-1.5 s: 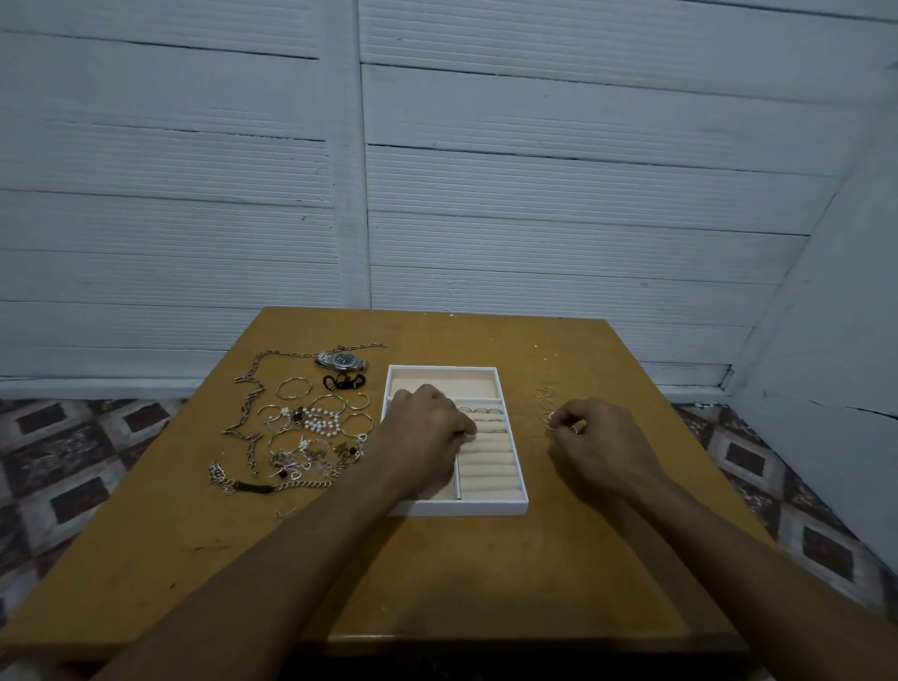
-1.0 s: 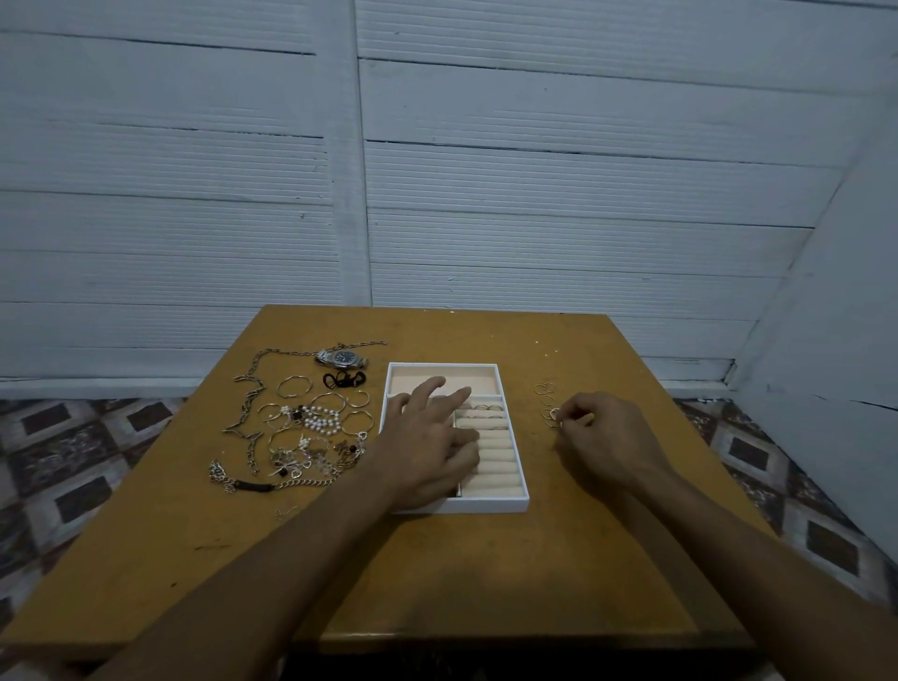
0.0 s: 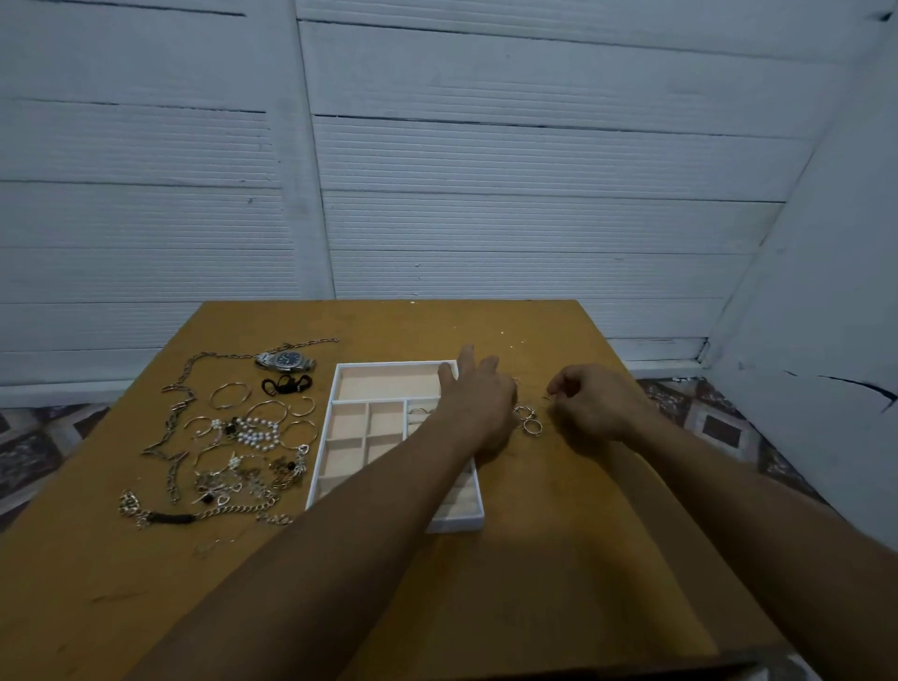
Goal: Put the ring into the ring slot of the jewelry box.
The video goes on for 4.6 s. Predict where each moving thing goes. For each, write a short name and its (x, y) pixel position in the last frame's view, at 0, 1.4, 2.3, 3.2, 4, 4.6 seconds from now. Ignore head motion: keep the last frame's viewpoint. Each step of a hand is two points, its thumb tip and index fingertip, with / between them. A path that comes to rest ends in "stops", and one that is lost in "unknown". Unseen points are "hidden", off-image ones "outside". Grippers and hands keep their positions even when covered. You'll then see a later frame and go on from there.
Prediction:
thin metal ring: hidden hidden (506, 419) (454, 429) (444, 446) hidden
left hand: (513, 408)/(511, 394) (515, 394)/(511, 391) (447, 421)/(441, 419) (417, 458)/(451, 418) (402, 431)/(415, 411) (475, 409)/(474, 392)
right hand: (555, 396)/(547, 389) (543, 401)/(545, 399) (516, 411)/(511, 414) (468, 415)/(458, 424) (463, 436)/(454, 439) (526, 410)/(520, 392)

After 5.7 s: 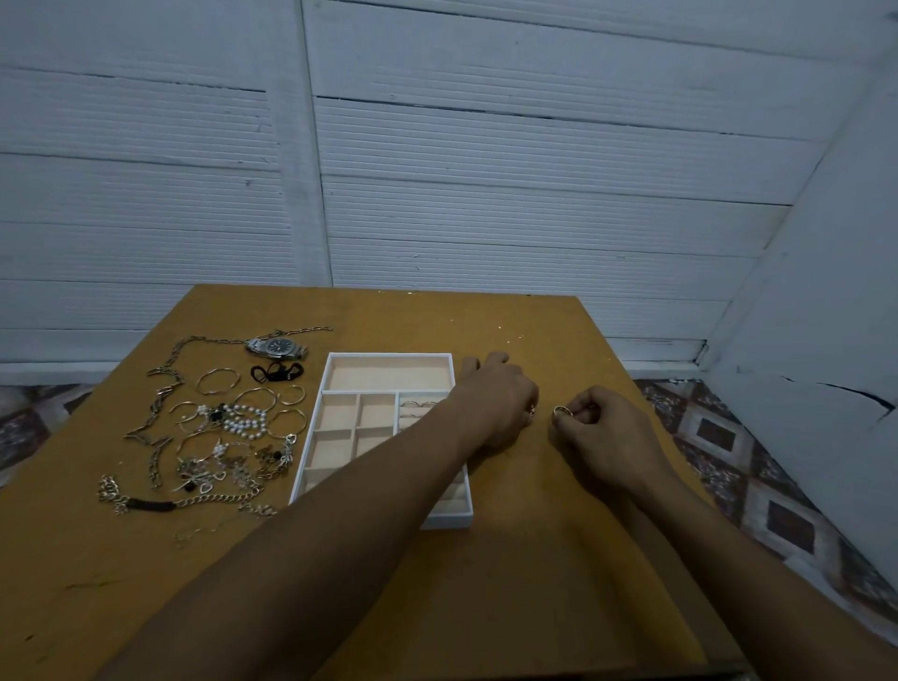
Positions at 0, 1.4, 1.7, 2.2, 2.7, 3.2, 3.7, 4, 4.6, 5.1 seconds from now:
chunky silver ring: (532, 410) (374, 433) (395, 428) (413, 449) hidden hidden hidden (409, 451) stops
ornate silver ring: (561, 413) (453, 426) (462, 435) (462, 438) (461, 438) (444, 440) (439, 445) stops
left hand: (532, 412)/(529, 397) (382, 404)/(388, 401) (397, 406)/(409, 400) (416, 437)/(419, 427) (416, 442)/(424, 429) (411, 440)/(422, 430) (409, 443)/(421, 431) (388, 417)/(403, 405) stops
right hand: (556, 412)/(563, 416) (464, 422)/(459, 421) (473, 430)/(464, 431) (473, 437)/(466, 434) (473, 433)/(463, 432) (451, 437)/(445, 436) (446, 439)/(439, 435) stops

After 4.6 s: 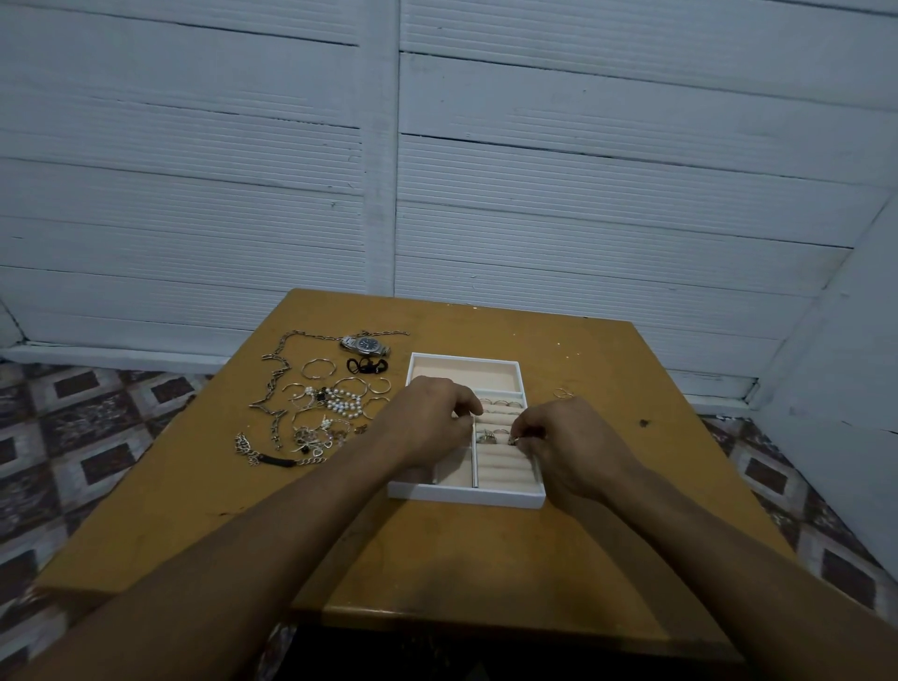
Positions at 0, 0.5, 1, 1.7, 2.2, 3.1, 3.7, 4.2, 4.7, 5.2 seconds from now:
thin metal ring: hidden hidden hidden hidden (571, 426) (490, 430) hidden hidden hidden (489, 453)
thin metal ring: hidden hidden hidden (573, 419) (586, 425) (556, 433) (528, 444) (524, 443) (523, 443) (516, 452)
left hand: (469, 412)/(483, 404) (473, 410)/(485, 403) (491, 402)/(498, 398) (572, 421)/(557, 405) (575, 422)/(568, 414) (499, 426)/(493, 416) (498, 437)/(495, 434) (500, 437)/(506, 427) (490, 456)/(494, 450) (478, 442)/(484, 425)
right hand: (521, 435)/(509, 429) (518, 436)/(506, 430) (547, 421)/(538, 401) (579, 412)/(569, 409) (588, 418)/(592, 419) (557, 430)/(559, 432) (528, 438)/(528, 440) (524, 439)/(523, 441) (525, 438)/(521, 441) (521, 443)/(514, 437)

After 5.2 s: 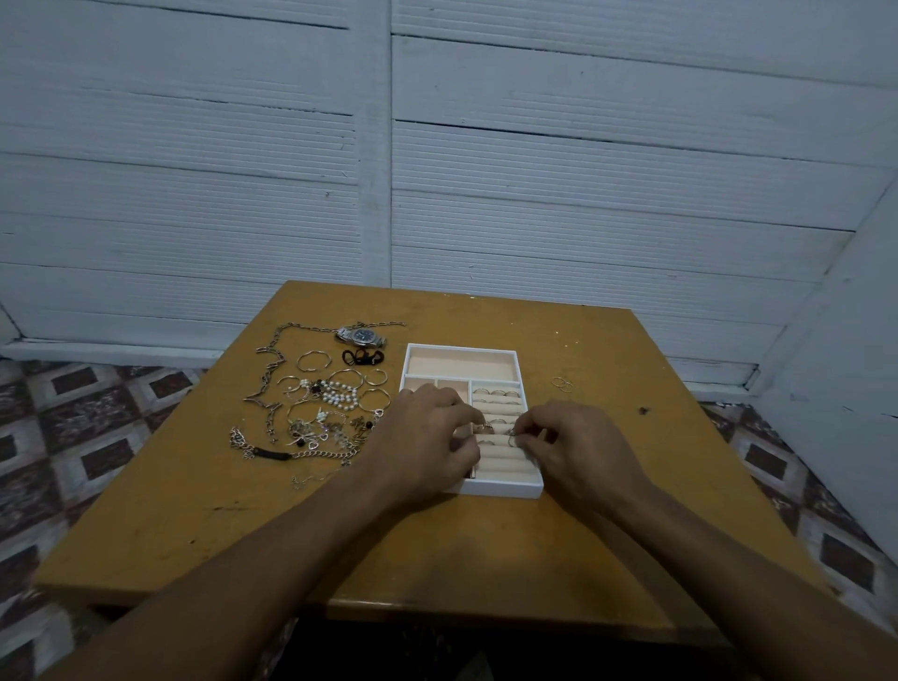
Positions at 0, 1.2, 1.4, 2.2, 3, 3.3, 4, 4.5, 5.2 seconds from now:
thin metal ring: hidden (560, 380) (560, 380) hidden (502, 397) (481, 437) hidden hidden (486, 455)
thin metal ring: hidden hidden hidden (566, 388) (561, 424) (546, 428) (538, 434) (534, 435) (514, 452)
left hand: (475, 433)/(481, 415) (540, 381)/(536, 366) (557, 375)/(556, 360) (556, 379)/(558, 371) (507, 393)/(499, 388) (485, 427)/(482, 423) (496, 446)/(495, 443) (485, 479)/(480, 469) (448, 444)/(456, 419)
right hand: (518, 433)/(512, 427) (572, 397)/(567, 381) (562, 384)/(568, 377) (564, 383)/(567, 387) (566, 419)/(567, 418) (557, 425)/(551, 427) (551, 433)/(537, 433) (547, 432)/(533, 431) (517, 443)/(508, 435)

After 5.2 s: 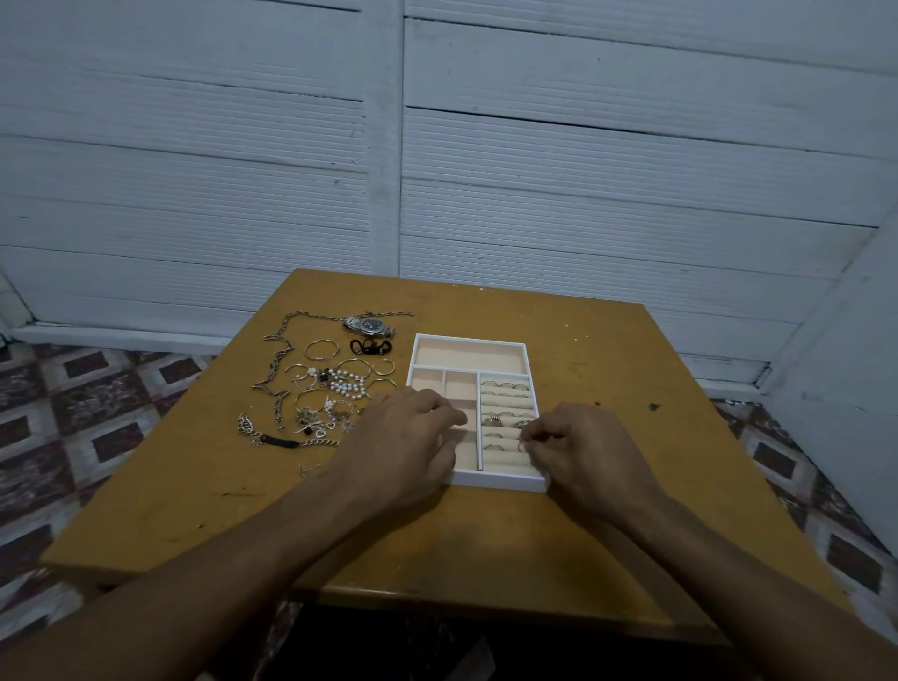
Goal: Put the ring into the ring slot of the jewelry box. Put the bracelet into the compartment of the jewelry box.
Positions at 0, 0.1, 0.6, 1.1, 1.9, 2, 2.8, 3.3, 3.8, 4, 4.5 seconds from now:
thin bangle bracelet: (321, 350) (321, 350) (321, 350) (321, 350) (321, 350) (321, 350) (323, 350) (314, 349) (322, 334) (356, 328) (462, 340)
small open bangle bracelet: (382, 366) (382, 366) (382, 366) hidden hidden hidden hidden hidden (396, 349) (432, 345) (513, 347)
left hand: (456, 435)/(464, 411) (460, 433)/(464, 403) (476, 438)/(474, 397) (393, 383)/(392, 361) (325, 352)/(318, 331) (326, 353)/(318, 334) (336, 356)/(326, 338) (323, 336)/(326, 332) (330, 314)/(336, 317) (360, 314)/(367, 316) (466, 323)/(472, 325)
right hand: (526, 436)/(516, 428) (529, 438)/(516, 427) (546, 448)/(517, 430) (450, 389)/(441, 367) (365, 360)/(377, 351) (364, 361)/(377, 350) (365, 354)/(371, 345) (367, 359)/(368, 349) (389, 337)/(383, 336) (422, 335)/(416, 336) (518, 339)/(509, 344)

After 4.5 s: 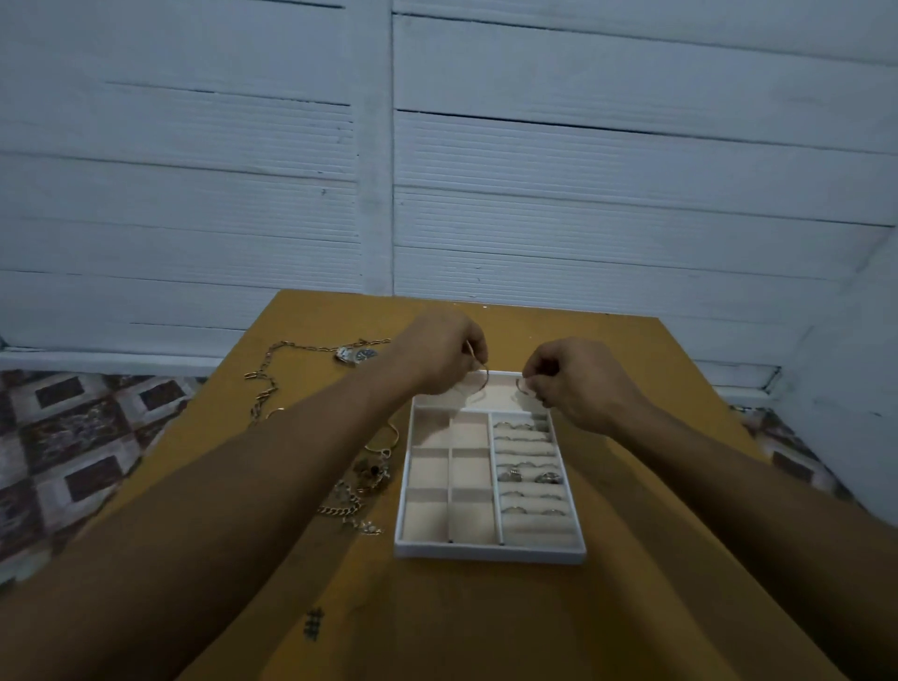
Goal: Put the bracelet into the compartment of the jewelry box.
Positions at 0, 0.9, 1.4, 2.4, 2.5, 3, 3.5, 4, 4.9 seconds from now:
thin bangle bracelet: (470, 376) (512, 403) (518, 405) (515, 404) (515, 404) (515, 404) (515, 404) (515, 404) hidden
small open bangle bracelet: (529, 383) (563, 388) (559, 389) (520, 403) (521, 402) (518, 404) (515, 406) (515, 406) hidden
thin wire bangle bracelet: (346, 413) (346, 413) (346, 413) (346, 413) (346, 413) (346, 413) (346, 413) (351, 421) (365, 396)
thin wire bangle bracelet: (378, 437) (378, 437) (378, 437) (378, 437) (378, 437) (378, 437) (378, 437) (375, 443) (431, 404)
left hand: (474, 357)/(481, 359) (499, 386)/(506, 390) (507, 384)/(510, 385) (437, 379)/(438, 374) (427, 381)/(431, 376) (332, 392)/(329, 387) (348, 394)/(332, 396) (339, 402)/(327, 405) (354, 373)/(358, 365)
right hand: (534, 374)/(524, 380) (572, 370)/(561, 374) (569, 371)/(558, 375) (533, 396)/(518, 407) (532, 394)/(517, 404) (449, 395)/(438, 393) (378, 410)/(382, 409) (377, 417)/(385, 413) (447, 381)/(436, 378)

